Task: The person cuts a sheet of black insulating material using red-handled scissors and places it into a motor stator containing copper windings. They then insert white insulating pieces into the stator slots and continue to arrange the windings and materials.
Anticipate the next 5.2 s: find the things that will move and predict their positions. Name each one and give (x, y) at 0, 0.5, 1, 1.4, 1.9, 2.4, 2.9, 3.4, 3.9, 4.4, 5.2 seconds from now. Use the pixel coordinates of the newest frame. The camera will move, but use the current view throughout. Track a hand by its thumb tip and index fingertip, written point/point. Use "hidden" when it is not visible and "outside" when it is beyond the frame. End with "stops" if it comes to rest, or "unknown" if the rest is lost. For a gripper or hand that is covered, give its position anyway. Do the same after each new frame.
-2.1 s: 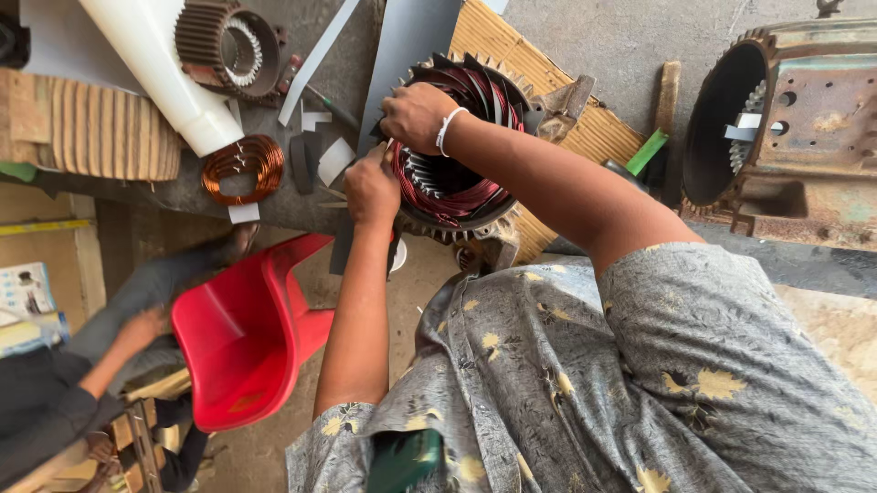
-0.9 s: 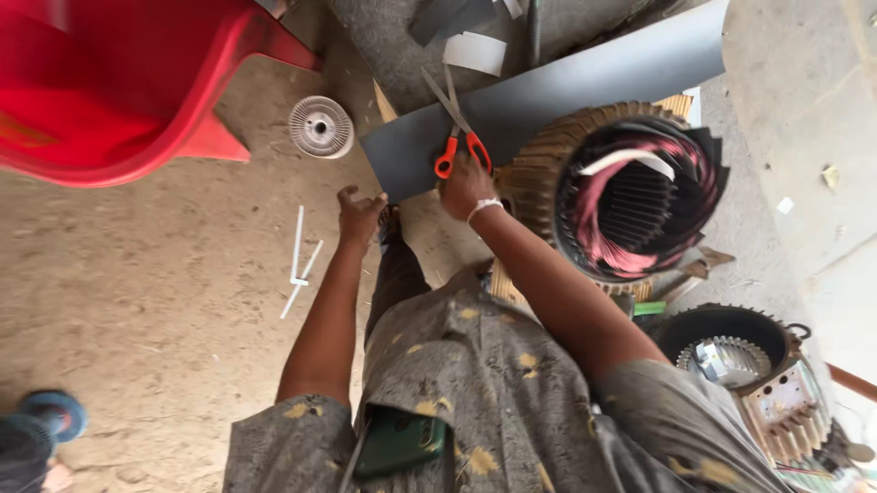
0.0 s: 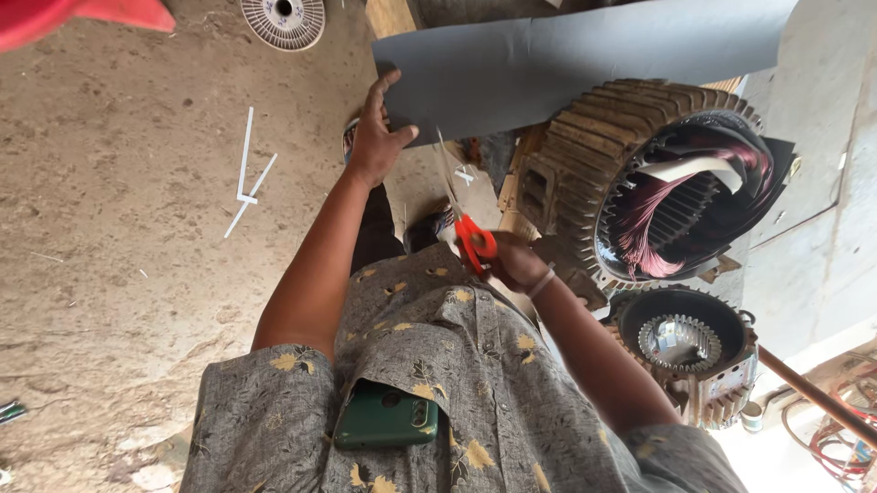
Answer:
red-handled scissors: (458, 212) (454, 189) (452, 150) (447, 120) (483, 71) (512, 81) stops
long black insulating sheet: (575, 62) (579, 59) (582, 55) (586, 54) (650, 18) stops
small black insulating strip: hidden hidden hidden hidden (355, 91) (680, 142) (696, 109) (680, 99) (688, 100) (674, 96) (687, 108)
left hand: (415, 130)/(397, 67) (420, 129)/(399, 66) (423, 112)/(398, 51) (427, 118)/(400, 58) (365, 116)/(341, 64) (665, 135)/(660, 130) (686, 94)/(674, 94) (659, 105)/(650, 104) (660, 106)/(649, 106) (657, 108)/(637, 106) (667, 114)/(665, 113)
right hand: (480, 237)/(459, 246) (465, 213)/(450, 223) (466, 176)/(450, 186) (452, 142)/(438, 151) (478, 99)/(484, 67) (703, 149)/(697, 137) (715, 115)/(705, 105) (698, 122)/(670, 112) (697, 128)/(684, 116) (686, 123)/(674, 118) (690, 147)/(686, 129)

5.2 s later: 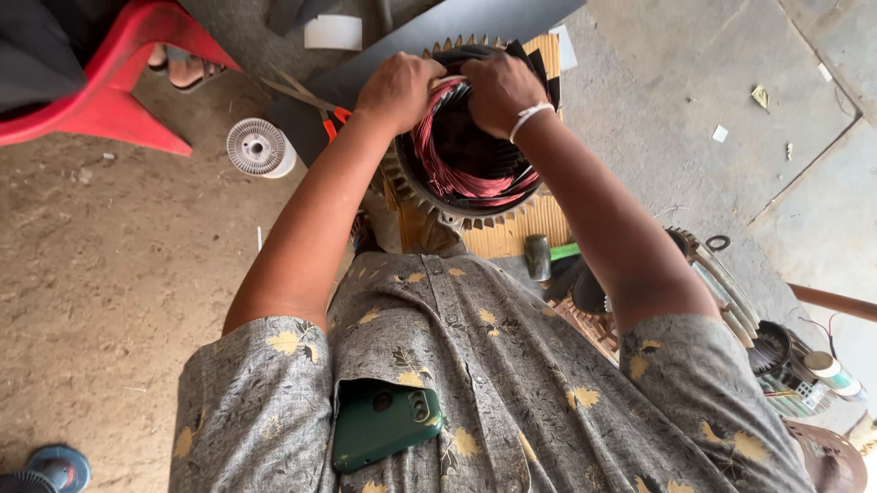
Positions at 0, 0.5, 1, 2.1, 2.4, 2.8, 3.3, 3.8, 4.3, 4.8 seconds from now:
small black insulating strip: (452, 63) (465, 76) (433, 64) hidden hidden hidden hidden hidden hidden hidden
white insulating piece: (445, 82) (433, 88) (422, 93) hidden hidden hidden (462, 81) (460, 85) (438, 90) (434, 91)
left hand: (436, 73)/(440, 75) (461, 74)/(456, 80) (424, 83)/(433, 77) (451, 67)/(448, 76) (450, 63)/(448, 70) (456, 59)/(451, 66) (460, 74)/(458, 71) (456, 75)/(450, 78) (429, 78)/(433, 80) (433, 70)/(445, 72)
right hand: (481, 90)/(473, 80) (479, 87)/(477, 84) (444, 78)/(443, 76) (469, 90)/(468, 89) (476, 91)/(480, 77) (473, 95)/(466, 83) (487, 83)/(484, 80) (477, 82)/(477, 84) (456, 82)/(452, 75) (469, 92)/(467, 91)

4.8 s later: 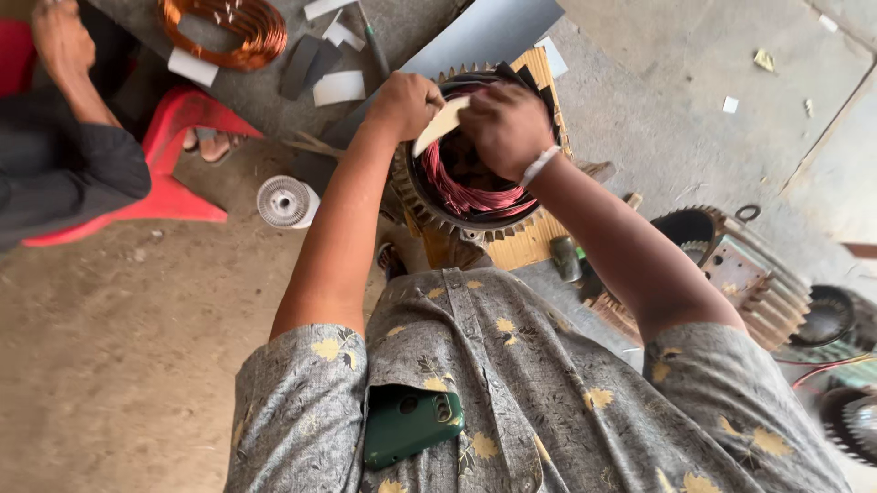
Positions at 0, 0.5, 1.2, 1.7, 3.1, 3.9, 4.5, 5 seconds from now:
white insulating piece: (440, 123) (461, 161) (408, 176) (435, 161) (425, 133) (434, 131) (440, 126) (446, 121)
left hand: (435, 104)/(446, 103) (443, 181)/(446, 155) (407, 182)/(407, 178) (425, 178)/(426, 182) (418, 138)/(409, 134) (420, 143)/(424, 127) (426, 140)/(428, 126) (430, 131)/(429, 134)
right hand: (471, 118)/(470, 117) (481, 160)/(480, 143) (537, 168)/(547, 148) (515, 166)/(537, 145) (458, 136)/(447, 114) (441, 124)/(428, 120) (455, 110)/(449, 114) (468, 109)/(464, 111)

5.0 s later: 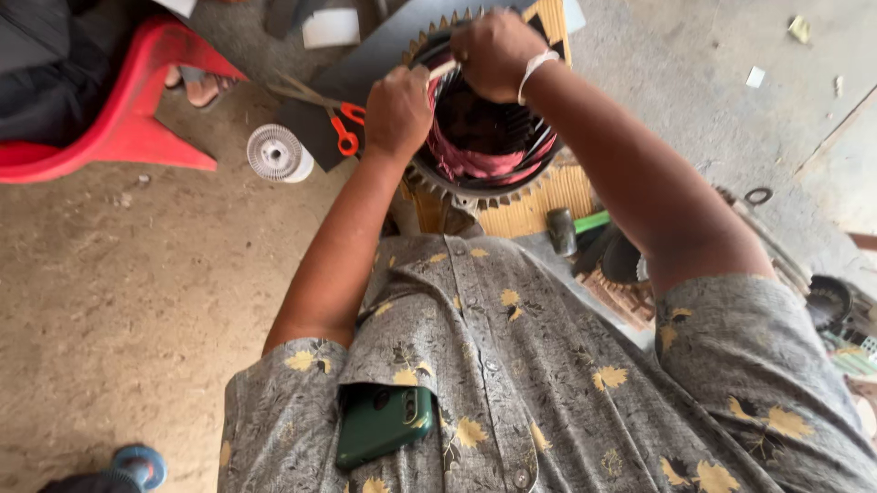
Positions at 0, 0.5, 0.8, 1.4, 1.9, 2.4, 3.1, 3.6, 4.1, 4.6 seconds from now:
red-handled scissors: (329, 104) (329, 104) (329, 104) (329, 104) (321, 101) (337, 114) (342, 201) (342, 201) (345, 190) (337, 173)
long black insulating sheet: (397, 41) (397, 41) (397, 41) (397, 41) (445, 44) (421, 59) (413, 75) (414, 73) (411, 69) (406, 69)
white insulating piece: (441, 70) (437, 73) (435, 73) (443, 65) (457, 85) stops
left hand: (423, 81)/(422, 85) (424, 82)/(425, 84) (422, 83)/(423, 80) (429, 79)/(431, 74) (324, 134)/(307, 139) (319, 143)/(316, 123) (313, 170)/(289, 132) (316, 171)/(290, 133) (305, 157)/(284, 125) (305, 156)/(283, 125)
right hand: (467, 58)/(463, 61) (448, 65)/(435, 64) (445, 62)/(439, 58) (462, 57)/(450, 52) (329, 136)/(334, 113) (338, 140)/(339, 127) (348, 210)/(352, 229) (349, 211)/(353, 229) (355, 202)/(357, 218) (346, 184)/(350, 201)

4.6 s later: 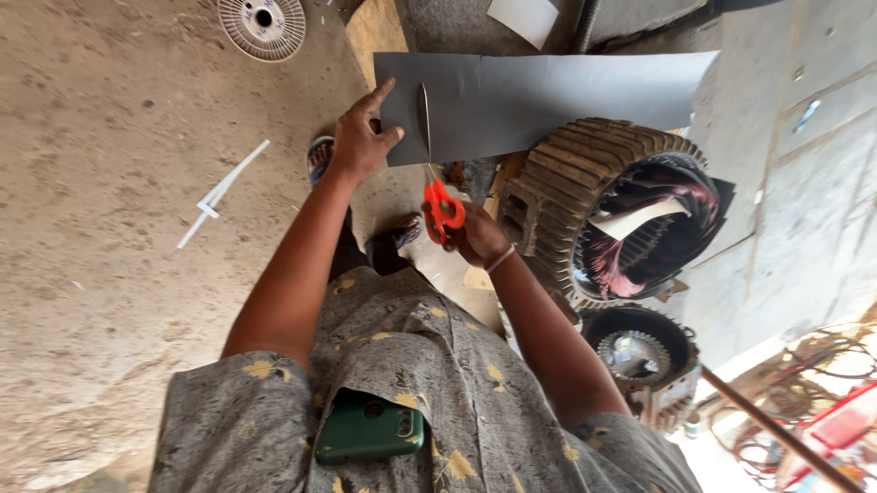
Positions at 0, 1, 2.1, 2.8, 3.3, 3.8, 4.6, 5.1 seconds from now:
red-handled scissors: (433, 175) (480, 98) (491, 100) stops
long black insulating sheet: (541, 99) (577, 55) stops
small black insulating strip: hidden (390, 101) (646, 249) (642, 195) (631, 174) (618, 165) (590, 161) (602, 161)
left hand: (400, 130)/(391, 74) (390, 123)/(376, 70) (633, 240)/(623, 233) (624, 193)/(623, 191) (618, 177)/(611, 171) (610, 169)/(605, 169) (579, 178)/(576, 175) (609, 174)/(589, 172)
right hand: (447, 201)/(426, 207) (466, 129)/(471, 119) (655, 258)/(660, 254) (648, 208)/(652, 201) (651, 175)/(646, 156) (634, 168)/(626, 155) (606, 155)/(604, 147) (621, 156)/(616, 142)

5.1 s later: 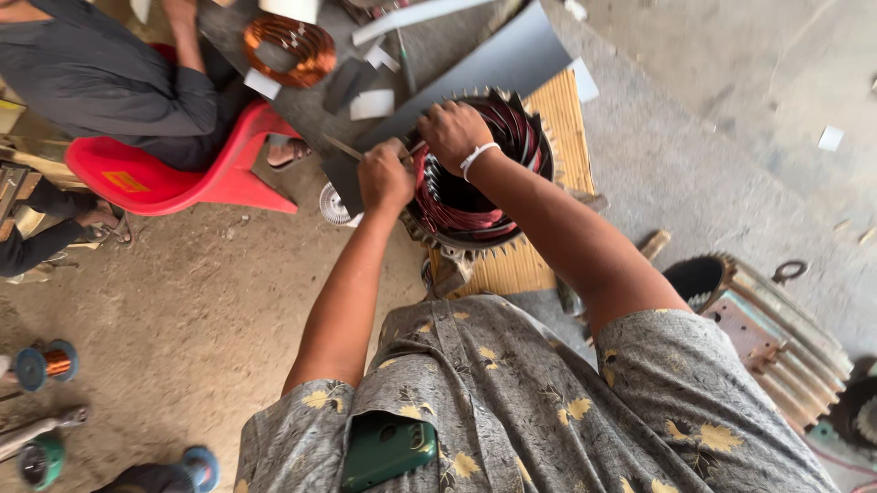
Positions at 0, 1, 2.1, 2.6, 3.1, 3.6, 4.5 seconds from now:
small black insulating strip: (412, 145) (435, 117) (446, 110) (449, 118) (449, 117) (447, 115) (421, 141)
left hand: (418, 149)/(403, 158) (426, 118)/(429, 123) (434, 109)/(435, 110) (439, 103)/(440, 112) (442, 112)/(445, 119) (438, 120)/(444, 117) (424, 153)/(417, 157)
right hand: (430, 134)/(429, 128) (445, 111)/(439, 104) (462, 109)/(456, 107) (456, 117)/(445, 116) (453, 123)/(437, 112) (453, 122)/(441, 115) (435, 138)/(424, 137)

